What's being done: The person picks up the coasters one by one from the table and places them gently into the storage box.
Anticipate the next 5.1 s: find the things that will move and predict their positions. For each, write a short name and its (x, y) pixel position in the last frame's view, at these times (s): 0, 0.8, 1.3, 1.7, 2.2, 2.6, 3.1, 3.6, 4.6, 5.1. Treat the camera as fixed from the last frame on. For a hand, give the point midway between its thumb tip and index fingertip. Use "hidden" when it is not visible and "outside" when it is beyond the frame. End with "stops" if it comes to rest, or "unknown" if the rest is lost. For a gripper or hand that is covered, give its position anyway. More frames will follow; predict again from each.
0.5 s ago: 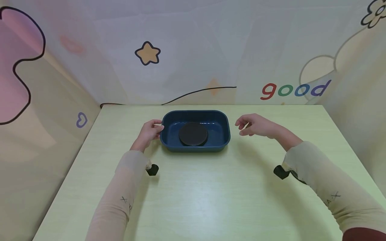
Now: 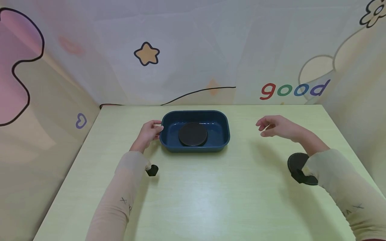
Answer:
right hand: (256, 130) (286, 134) (297, 143) (301, 151) (301, 155) (301, 157) (303, 158) (303, 158) (300, 159) (304, 156)

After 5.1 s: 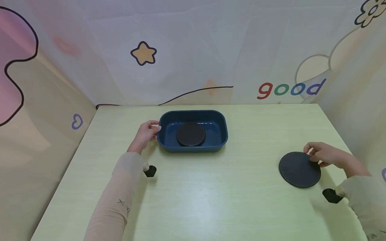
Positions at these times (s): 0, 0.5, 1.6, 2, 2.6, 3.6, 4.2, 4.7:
round black coaster: (300, 169) (296, 164) (266, 137) (248, 131) (225, 124) (196, 126) (191, 129) (190, 132)
right hand: (301, 155) (300, 149) (273, 123) (256, 118) (235, 113) (209, 119) (205, 123) (203, 126)

